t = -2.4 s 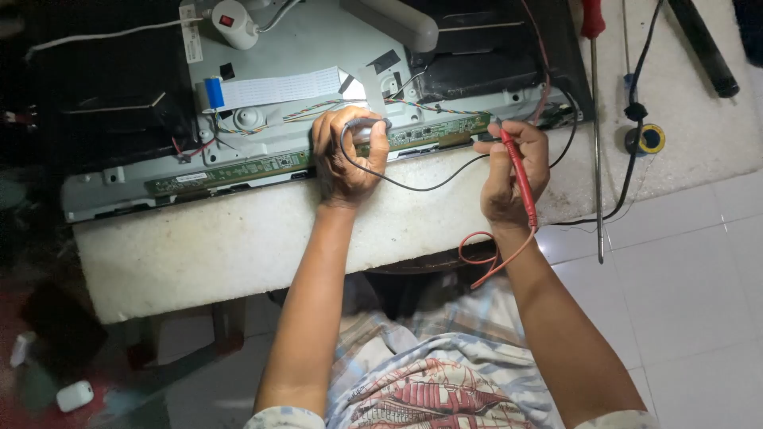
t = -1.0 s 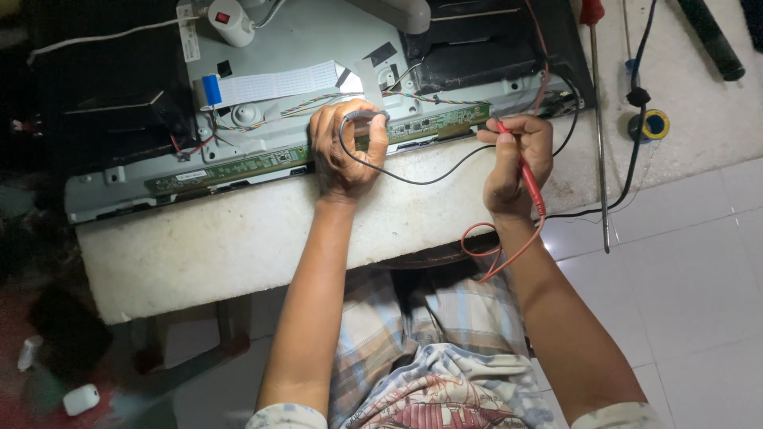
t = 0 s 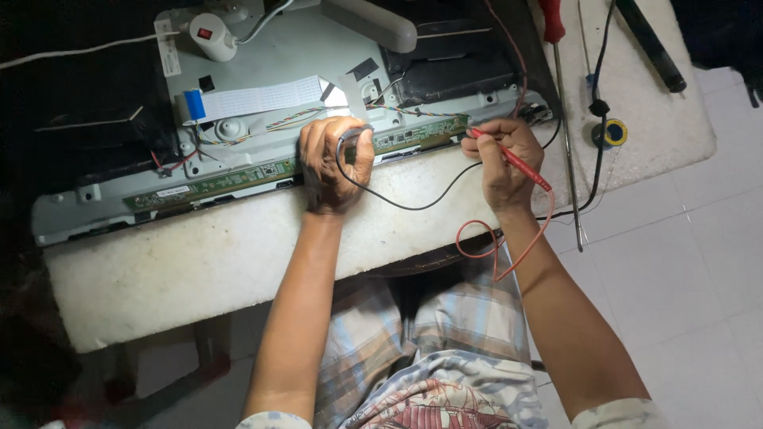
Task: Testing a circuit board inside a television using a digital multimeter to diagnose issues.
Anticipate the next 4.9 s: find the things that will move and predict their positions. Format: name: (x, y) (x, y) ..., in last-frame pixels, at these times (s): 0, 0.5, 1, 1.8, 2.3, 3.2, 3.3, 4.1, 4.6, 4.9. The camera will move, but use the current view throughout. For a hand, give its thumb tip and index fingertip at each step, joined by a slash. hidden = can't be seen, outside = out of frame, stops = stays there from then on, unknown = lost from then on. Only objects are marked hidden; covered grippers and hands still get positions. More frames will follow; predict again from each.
black multimeter probe: (355, 132) (349, 136) (372, 166) (420, 154) stops
left hand: (369, 132)/(360, 125) (362, 136)/(354, 128) (396, 138)/(395, 131) (439, 137)/(441, 135) (439, 136)/(443, 130) (443, 140)/(446, 134) stops

